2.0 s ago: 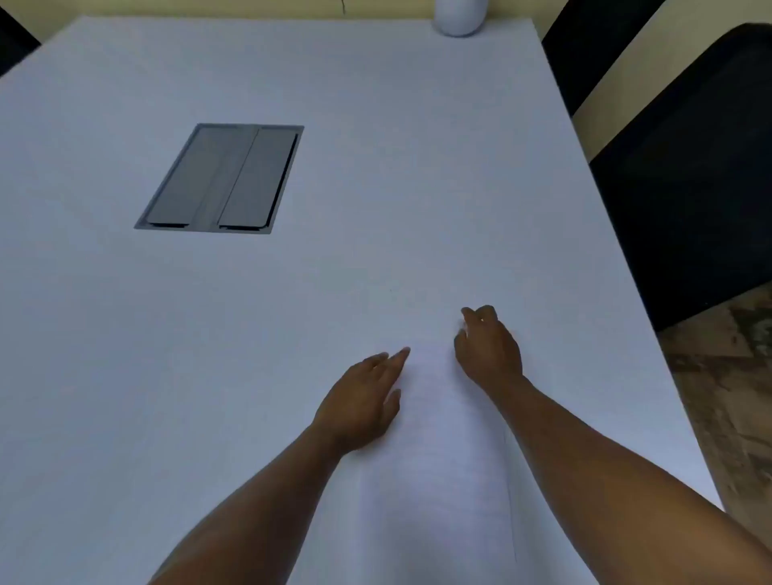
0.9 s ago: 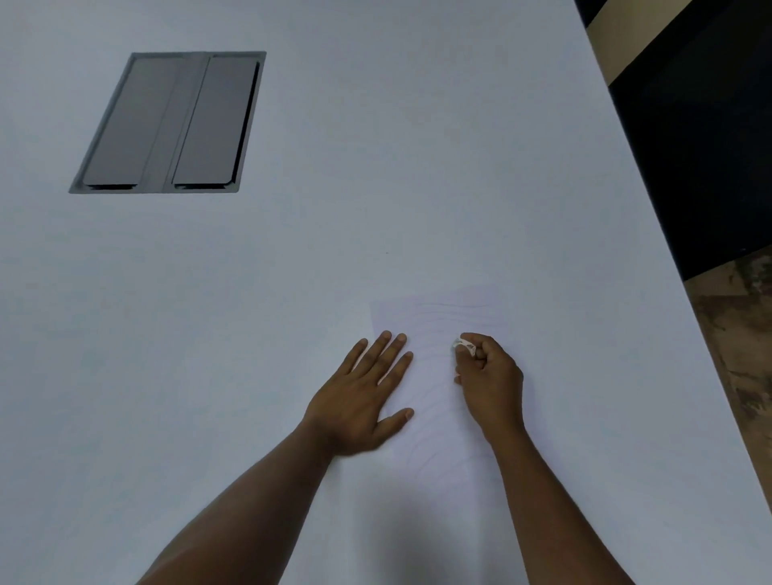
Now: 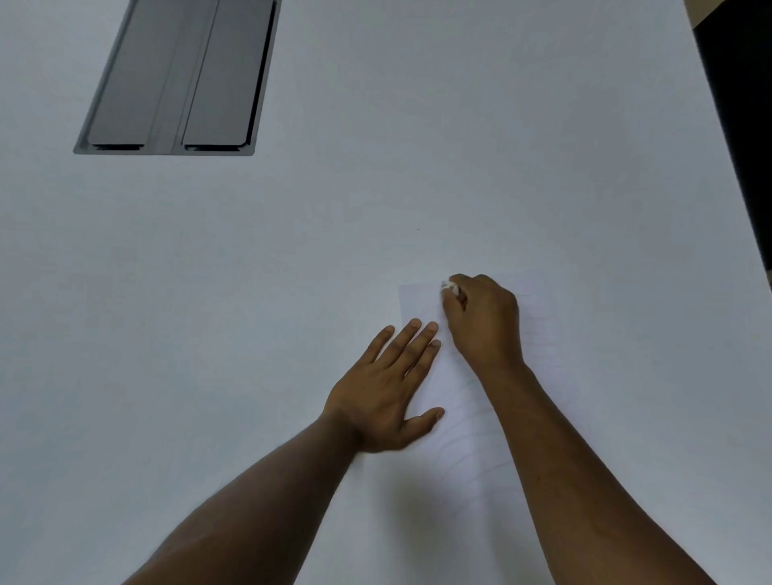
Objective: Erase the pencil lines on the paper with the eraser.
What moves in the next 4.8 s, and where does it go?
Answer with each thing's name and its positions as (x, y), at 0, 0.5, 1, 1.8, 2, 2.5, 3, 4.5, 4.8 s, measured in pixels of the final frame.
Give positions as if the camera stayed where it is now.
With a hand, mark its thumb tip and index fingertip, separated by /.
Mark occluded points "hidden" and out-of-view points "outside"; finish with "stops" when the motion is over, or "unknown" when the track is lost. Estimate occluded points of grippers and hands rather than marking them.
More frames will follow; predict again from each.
small white eraser: (450, 287) (442, 294) (438, 280) (448, 294) (426, 307) (442, 299) (462, 292) (443, 310) (479, 305)
right hand: (454, 283)/(451, 297) (446, 290)/(444, 301) (441, 284)/(443, 274) (447, 296)/(452, 308) (425, 311)/(427, 314) (446, 302)/(445, 310) (464, 293)/(462, 304) (443, 306)/(445, 310) (479, 302)/(479, 314)

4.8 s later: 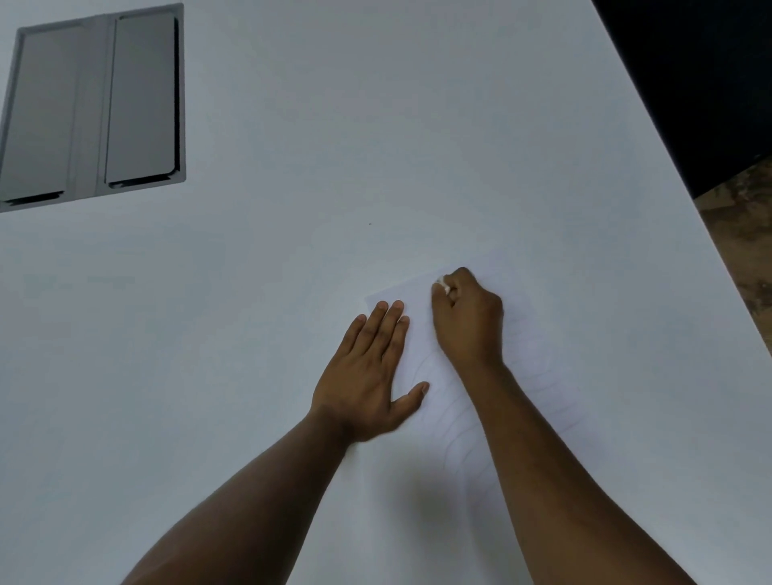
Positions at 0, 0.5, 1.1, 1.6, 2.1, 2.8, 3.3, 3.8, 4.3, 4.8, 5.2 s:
small white eraser: (443, 285) (424, 291) (468, 284) (462, 290) (443, 296) (502, 276) (516, 274) (423, 294) (424, 284) (415, 295) (488, 274)
right hand: (442, 281)/(444, 293) (425, 288)/(426, 295) (470, 283)/(472, 291) (464, 289)/(467, 300) (446, 295)/(449, 306) (505, 277)/(507, 288) (514, 269)/(518, 281) (422, 294)/(423, 292) (425, 283)/(429, 297) (415, 297)/(419, 304) (492, 279)/(492, 291)

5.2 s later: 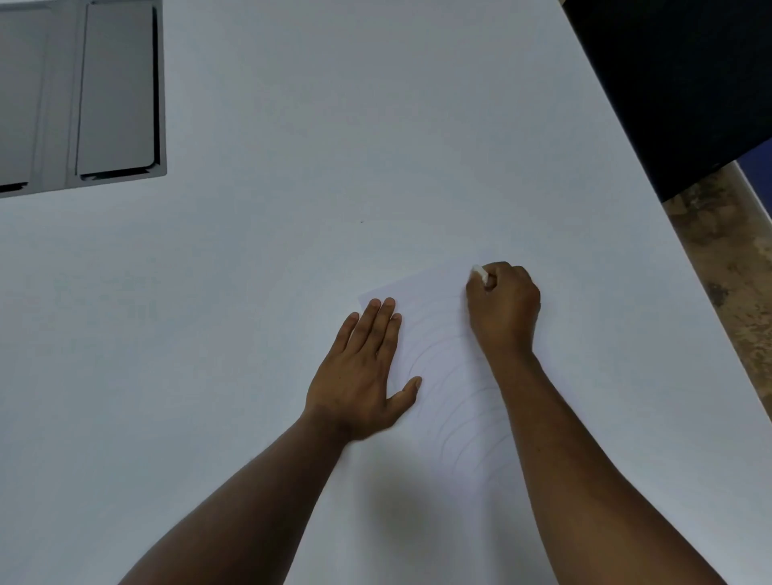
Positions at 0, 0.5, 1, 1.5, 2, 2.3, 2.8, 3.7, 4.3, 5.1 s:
small white eraser: (479, 273) (487, 273) (488, 274) (509, 263) (493, 269) (496, 266) (461, 286) (391, 303) (402, 288) (424, 296)
left hand: (414, 373)/(392, 311) (414, 373)/(392, 311) (414, 373)/(392, 311) (414, 373)/(392, 311) (413, 373)/(392, 312) (414, 372)/(392, 312) (419, 387)/(420, 337) (426, 411)/(416, 341) (426, 411)/(420, 338) (409, 367)/(375, 291)
right hand: (483, 277)/(483, 288) (490, 275)/(491, 283) (490, 276)/(493, 285) (512, 266)/(513, 277) (494, 274)/(494, 285) (497, 268)/(497, 280) (460, 285)/(461, 291) (396, 303)/(391, 304) (404, 287)/(403, 293) (422, 295)/(422, 297)

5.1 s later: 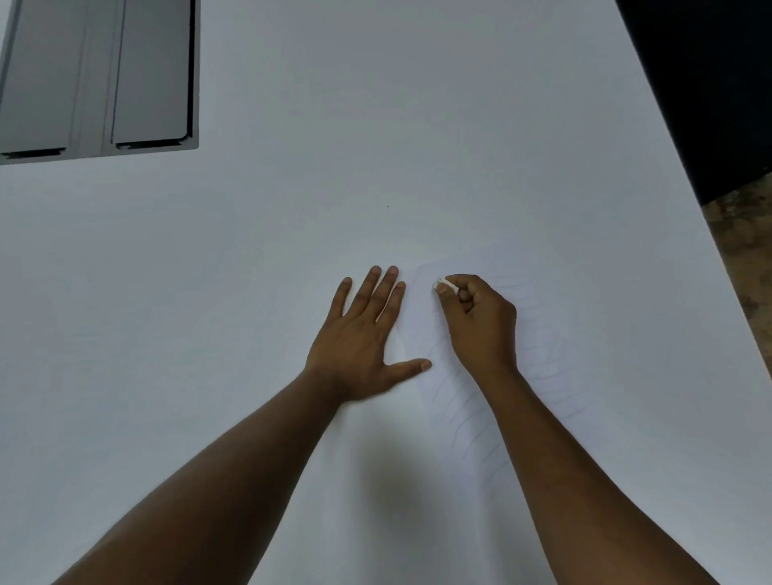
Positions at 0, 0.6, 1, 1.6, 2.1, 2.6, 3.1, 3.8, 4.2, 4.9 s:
small white eraser: (446, 285) (440, 281) (429, 293) (431, 287) (424, 298) (485, 279) (432, 289) (468, 287) (531, 281) (460, 297)
right hand: (445, 283)/(444, 286) (439, 277)/(445, 286) (425, 289)/(433, 300) (425, 285)/(430, 291) (422, 297)/(426, 302) (488, 276)/(491, 285) (431, 285)/(436, 292) (467, 284)/(471, 294) (530, 279)/(534, 290) (461, 294)/(461, 294)

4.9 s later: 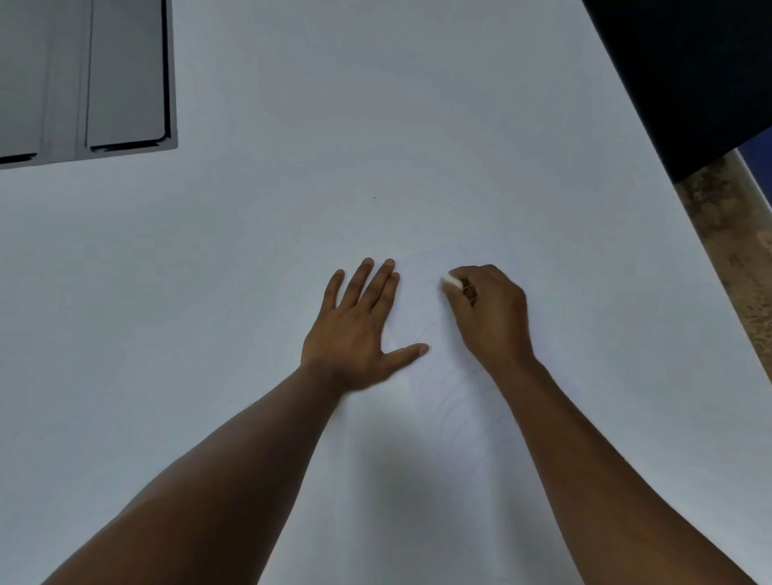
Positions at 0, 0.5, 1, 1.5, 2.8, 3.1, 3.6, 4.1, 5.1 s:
small white eraser: (452, 281) (424, 288) (434, 280) (432, 282) (419, 283) (411, 286) (482, 274) (511, 270) (521, 269)
right hand: (454, 278)/(453, 278) (424, 290)/(429, 293) (434, 279)/(440, 286) (434, 285)/(440, 290) (418, 283)/(420, 279) (417, 290)/(417, 283) (484, 276)/(488, 290) (513, 273)/(517, 286) (523, 270)/(523, 280)

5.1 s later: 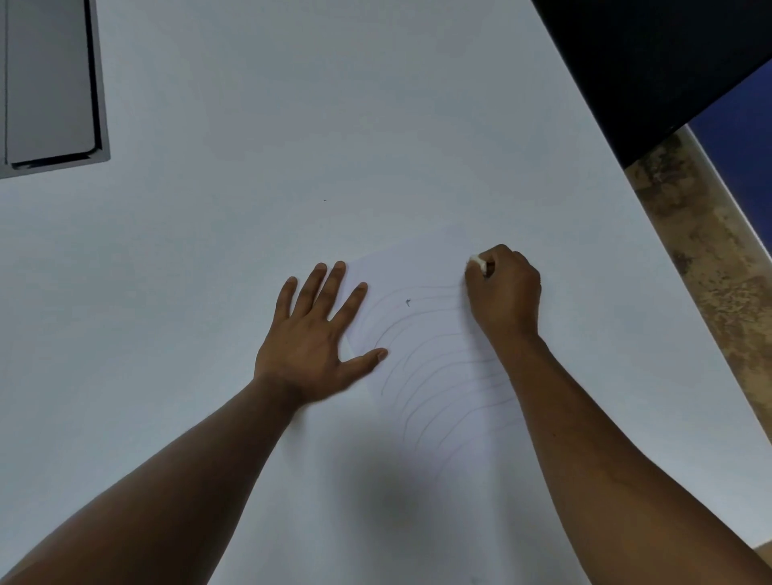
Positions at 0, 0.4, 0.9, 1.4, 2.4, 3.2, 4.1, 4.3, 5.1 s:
small white eraser: (478, 263) (471, 285) (408, 308) (416, 301) hidden (451, 318) (382, 346) (432, 296) (402, 324)
white paper sheet with pencil lines: (440, 339) (447, 348) (459, 364) (469, 356) (469, 356) (469, 365) (455, 372) stops
left hand: (380, 344)/(359, 279) (374, 328)/(349, 267) (420, 342)/(393, 274) (422, 341)/(391, 273) (426, 342)/(389, 273) (408, 334)/(396, 281) (414, 392)/(351, 311) (414, 392)/(350, 310) (401, 378)/(350, 311)
right hand: (479, 264)/(481, 274) (470, 284)/(466, 285) (401, 304)/(407, 304) (416, 293)/(418, 299) (427, 295)/(424, 291) (452, 321)/(447, 309) (379, 344)/(390, 347) (433, 293)/(442, 301) (396, 325)/(401, 325)

